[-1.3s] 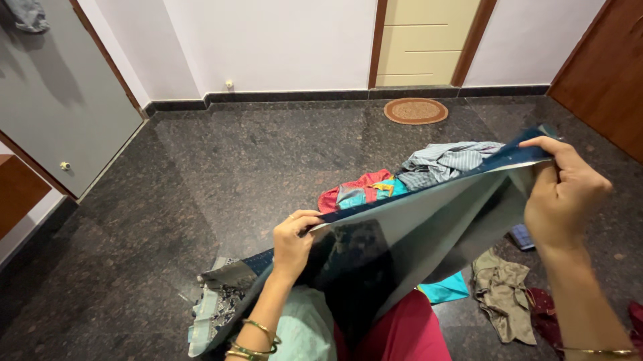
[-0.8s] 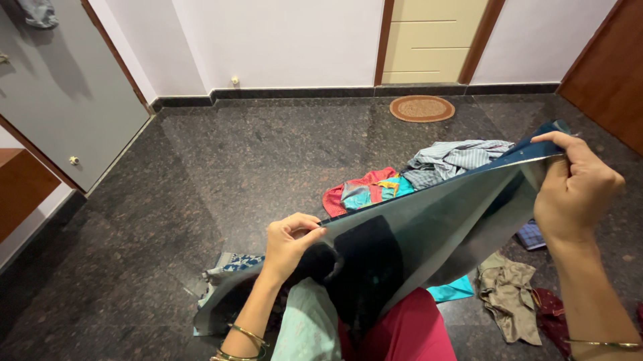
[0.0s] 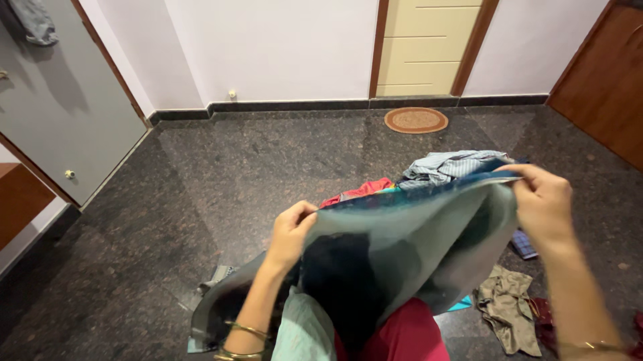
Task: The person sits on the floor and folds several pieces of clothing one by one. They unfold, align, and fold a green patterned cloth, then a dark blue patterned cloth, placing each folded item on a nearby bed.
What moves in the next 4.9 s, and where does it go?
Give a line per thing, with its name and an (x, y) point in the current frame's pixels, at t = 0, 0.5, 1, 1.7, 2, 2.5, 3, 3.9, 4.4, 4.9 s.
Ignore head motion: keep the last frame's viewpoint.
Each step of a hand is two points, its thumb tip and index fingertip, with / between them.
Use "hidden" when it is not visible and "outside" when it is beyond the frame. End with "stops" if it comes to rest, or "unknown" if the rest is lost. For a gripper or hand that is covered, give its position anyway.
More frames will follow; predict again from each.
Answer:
dark blue patterned cloth with gray border: (377, 256) (367, 289) (385, 257) (384, 257) (382, 252) (385, 254) (385, 256) (383, 262) stops
left hand: (317, 214)/(319, 215) (392, 230)/(392, 229) (371, 254)/(369, 243) (333, 251)/(328, 245) (329, 250)/(327, 247) (322, 240)/(322, 236) (349, 232)/(349, 229) (363, 270)/(365, 256) (334, 257)/(332, 248) (323, 256)/(323, 250)
right hand: (509, 178)/(504, 166) (392, 242)/(380, 237) (444, 191)/(430, 181) (484, 183)/(475, 175) (503, 178)/(492, 169) (503, 184)/(490, 176) (462, 208)/(454, 190) (454, 202)/(434, 188) (476, 198)/(456, 185) (494, 188)/(479, 177)

